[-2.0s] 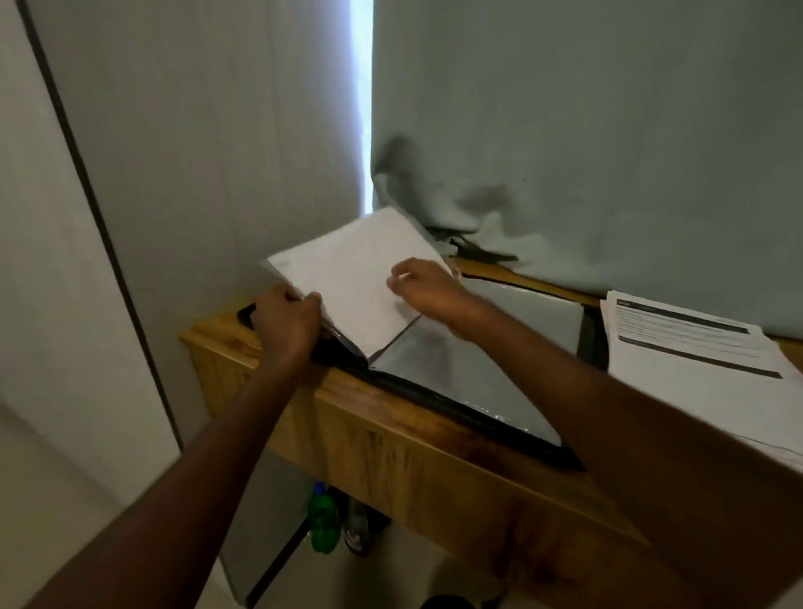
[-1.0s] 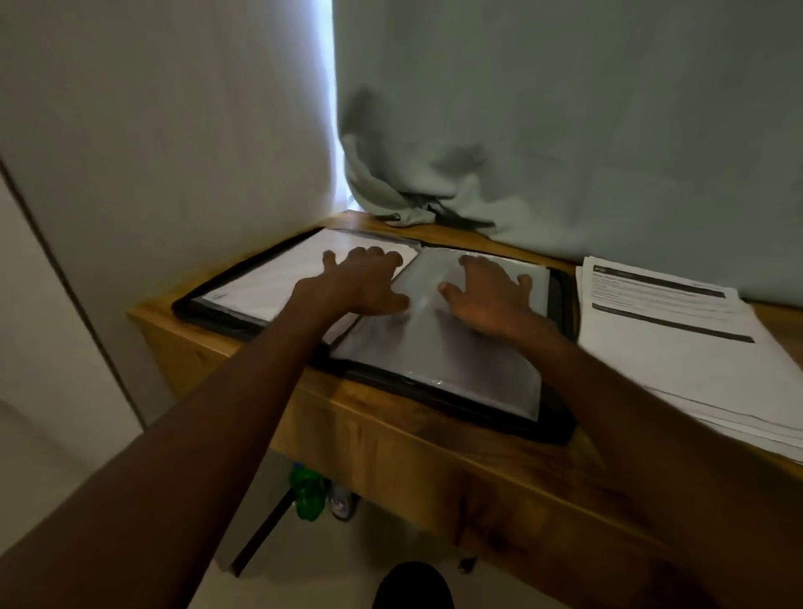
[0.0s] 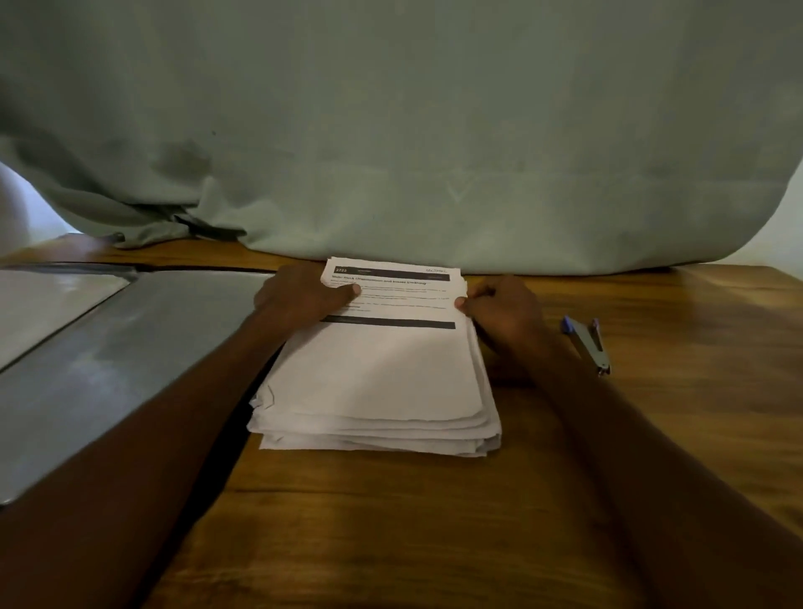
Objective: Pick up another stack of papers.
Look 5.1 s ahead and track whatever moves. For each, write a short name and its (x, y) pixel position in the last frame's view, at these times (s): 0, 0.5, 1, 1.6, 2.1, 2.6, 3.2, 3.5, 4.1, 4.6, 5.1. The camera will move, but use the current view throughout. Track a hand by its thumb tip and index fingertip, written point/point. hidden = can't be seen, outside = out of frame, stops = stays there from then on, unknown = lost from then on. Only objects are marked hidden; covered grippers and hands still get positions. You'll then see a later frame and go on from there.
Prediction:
stack of papers with black header bars: (383, 339) (378, 338) (367, 318) (323, 319) (345, 332) (337, 317) (358, 340) (353, 328) (340, 300) (341, 289) (378, 272)
left hand: (361, 286)/(332, 298) (337, 282)/(320, 262) (315, 270)/(316, 264) (275, 275)/(280, 257) (316, 282)/(309, 269) (301, 277)/(301, 258) (330, 294)/(327, 274) (324, 275)/(319, 256) (290, 258)/(300, 237) (295, 248)/(301, 224) (327, 241)/(340, 244)
right hand: (456, 299)/(466, 304) (449, 299)/(475, 294) (462, 295)/(465, 286) (449, 305)/(470, 298) (431, 297)/(473, 303) (441, 306)/(471, 304) (450, 303)/(465, 324) (440, 302)/(467, 316) (449, 307)/(471, 308) (441, 225)/(436, 248) (439, 277)/(438, 246)

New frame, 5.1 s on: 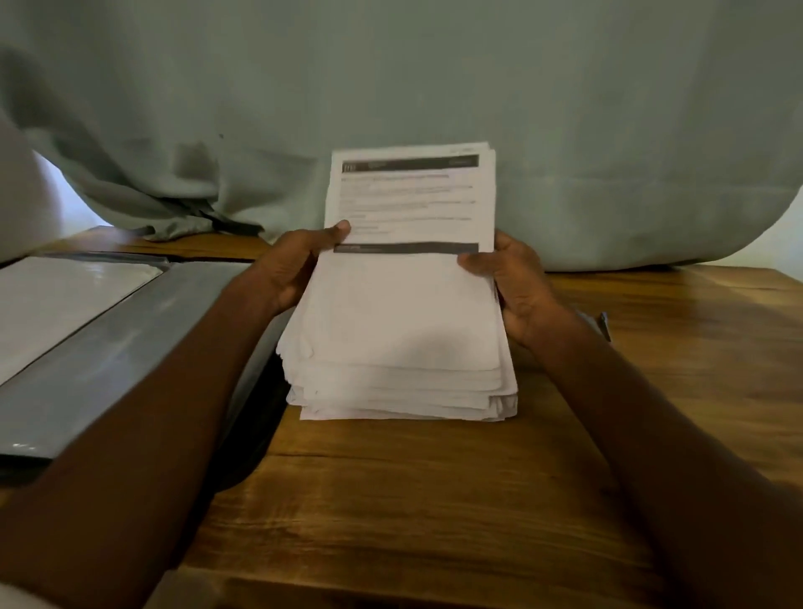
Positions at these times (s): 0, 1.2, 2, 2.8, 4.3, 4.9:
stack of papers with black header bars: (405, 261) (438, 196) (409, 163) (440, 207) (461, 196) (424, 158)
left hand: (352, 235)/(362, 238) (398, 255)/(384, 242) (366, 242)/(355, 233) (390, 277)/(399, 263) (352, 199)/(368, 231) (372, 220)/(373, 204)
right hand: (458, 269)/(456, 240) (465, 242)/(475, 236) (454, 266)/(459, 254) (472, 251)/(478, 237) (474, 246)/(486, 234) (466, 225)/(475, 212)

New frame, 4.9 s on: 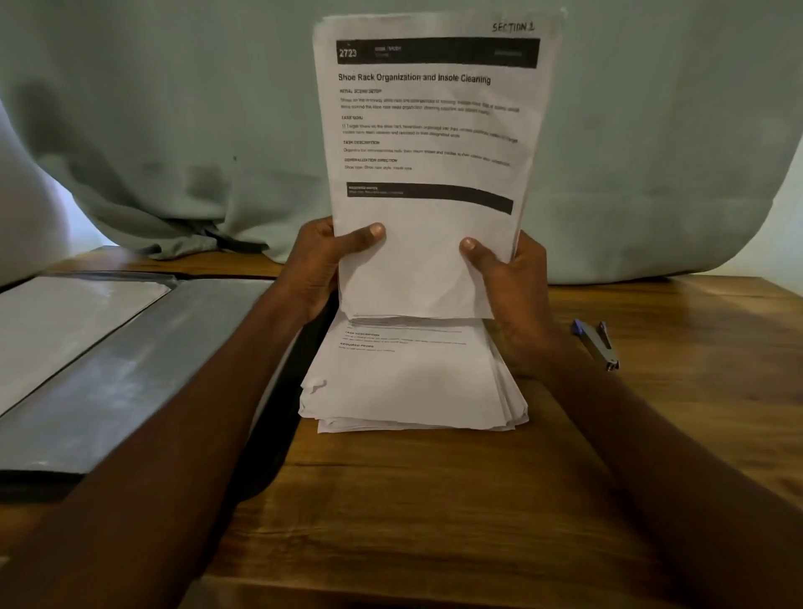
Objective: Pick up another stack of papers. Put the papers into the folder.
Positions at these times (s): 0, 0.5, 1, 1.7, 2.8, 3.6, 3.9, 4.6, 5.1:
stack of papers with black header bars: (429, 178) (427, 201) (369, 160) (294, 146) (267, 174) (265, 218) (261, 211) (242, 202) (240, 216)
clear plastic sleeve: (151, 362) (151, 362) (151, 362) (191, 379) (178, 381) (195, 388) (189, 387) stops
left hand: (380, 237)/(380, 222) (393, 262)/(375, 240) (259, 181)/(285, 214) (219, 274)/(223, 254) (245, 274)/(252, 268) (182, 283)/(205, 280) (183, 270)/(188, 273) (174, 269)/(182, 272) (163, 270)/(179, 277)
right hand: (471, 240)/(479, 228) (454, 257)/(461, 242) (385, 227)/(392, 212) (275, 200)/(298, 207) (267, 227)/(295, 229) (279, 264)/(286, 260) (283, 256)/(287, 252) (268, 240)/(267, 238) (267, 252)/(268, 250)

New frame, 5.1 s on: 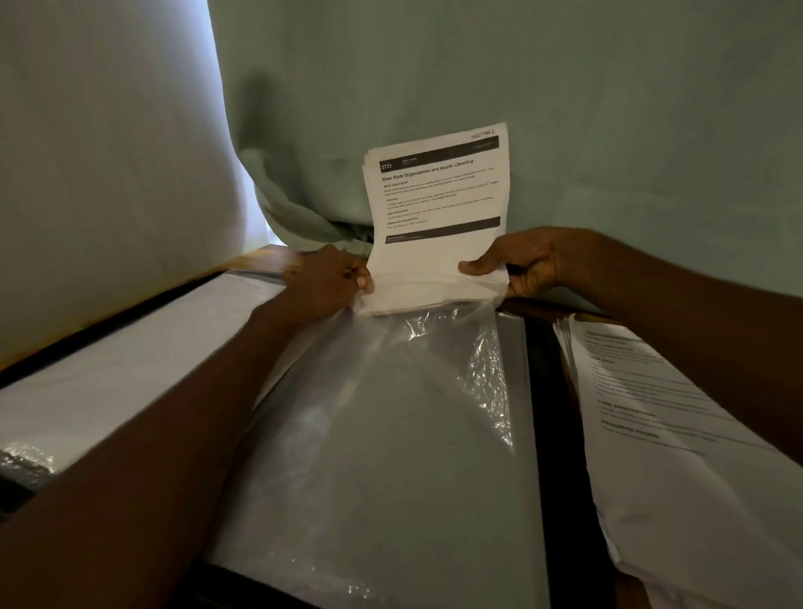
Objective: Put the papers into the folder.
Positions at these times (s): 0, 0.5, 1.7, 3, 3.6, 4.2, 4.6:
stack of papers with black header bars: (439, 226) (450, 237) (440, 269) (435, 314) (429, 305) (418, 377) (419, 384)
clear plastic sleeve: (389, 439) (391, 446) (396, 439) (394, 439) (398, 431) (402, 437) (407, 435)
left hand: (345, 281)/(361, 291) (445, 289)/(432, 294) (427, 289)/(420, 290) (397, 299)/(386, 299) (393, 290)/(389, 287) (402, 290)/(402, 288) (399, 288)/(396, 287)
right hand: (469, 273)/(460, 268) (482, 267)/(471, 258) (476, 265)/(472, 267) (489, 273)/(487, 267) (476, 239)/(456, 224) (451, 282)/(432, 294) (450, 288)/(425, 287)

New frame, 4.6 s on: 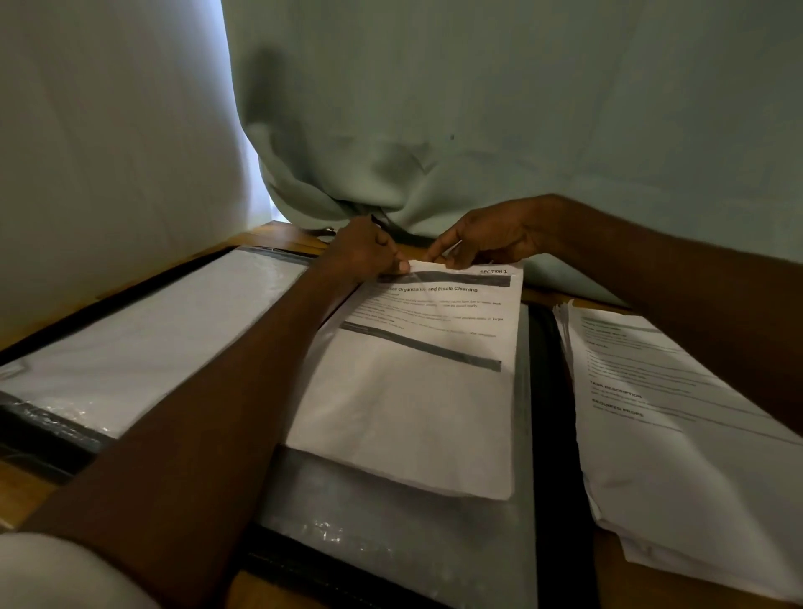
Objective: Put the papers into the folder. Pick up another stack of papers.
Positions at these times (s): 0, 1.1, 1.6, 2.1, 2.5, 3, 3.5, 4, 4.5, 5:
stack of papers with black header bars: (420, 362) (412, 404) (403, 394) (379, 364) (356, 325) (228, 312) (249, 327) (216, 313) stops
clear plastic sleeve: (408, 408) (407, 417) (400, 405) (379, 372) (356, 325) (228, 312) (249, 327) (216, 313) stops
left hand: (404, 269)/(401, 268) (377, 275)/(372, 272) (379, 255)/(371, 247) (543, 408)/(504, 374) (399, 250)/(390, 266) outside/(17, 291) (193, 334)/(195, 286) (269, 394)/(272, 344) (451, 362)/(421, 333) (652, 357)/(609, 333)
right hand: (453, 271)/(429, 269) (447, 300)/(452, 302) (496, 305)/(520, 298) (535, 318)/(524, 314) (471, 296)/(459, 271) (194, 379)/(233, 331) (236, 350)/(268, 303) (323, 385)/(341, 340) (535, 348)/(534, 332) (778, 372)/(779, 365)

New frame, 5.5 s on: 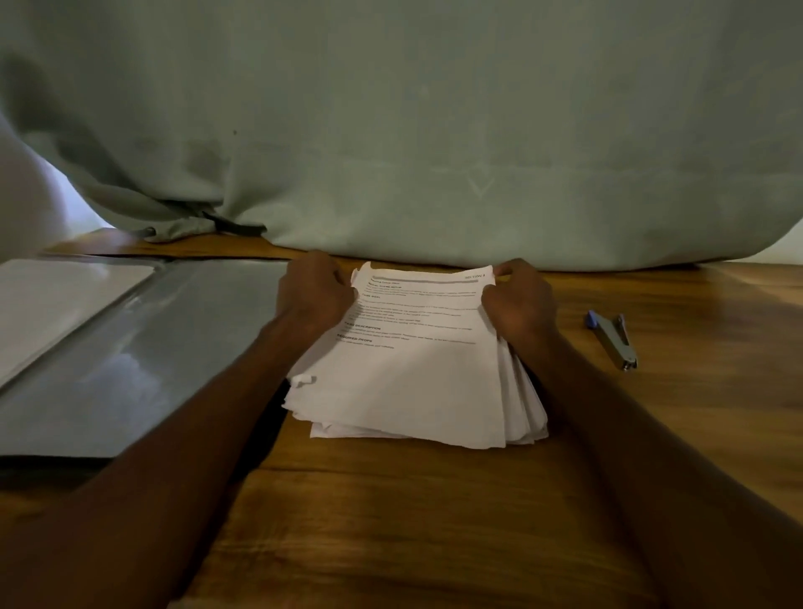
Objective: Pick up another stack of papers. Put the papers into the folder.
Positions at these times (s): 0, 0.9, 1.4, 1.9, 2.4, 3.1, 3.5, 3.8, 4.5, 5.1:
stack of papers with gray header bar: (412, 352) (413, 260) (461, 224) (443, 245) (399, 196) (317, 145) (296, 147) (309, 160) (288, 108) (265, 161)
clear plastic sleeve: (157, 345) (157, 345) (157, 345) (157, 345) (157, 345) (157, 345) (199, 371) (185, 373) (174, 362) (171, 369)
left hand: (350, 292)/(340, 299) (341, 203)/(339, 195) (364, 299)/(356, 261) (340, 402)/(316, 351) (279, 337)/(277, 328) (159, 213)/(176, 262) (225, 271)/(220, 266) (211, 270)/(212, 271) (229, 241)/(213, 252) (228, 244)/(226, 250)
right hand: (494, 289)/(497, 273) (460, 254)/(456, 239) (483, 303)/(507, 262) (468, 398)/(508, 361) (448, 315)/(466, 266) (312, 202)/(326, 198) (287, 203)/(295, 198) (297, 216)/(307, 203) (287, 172)/(297, 160) (282, 210)/(297, 197)

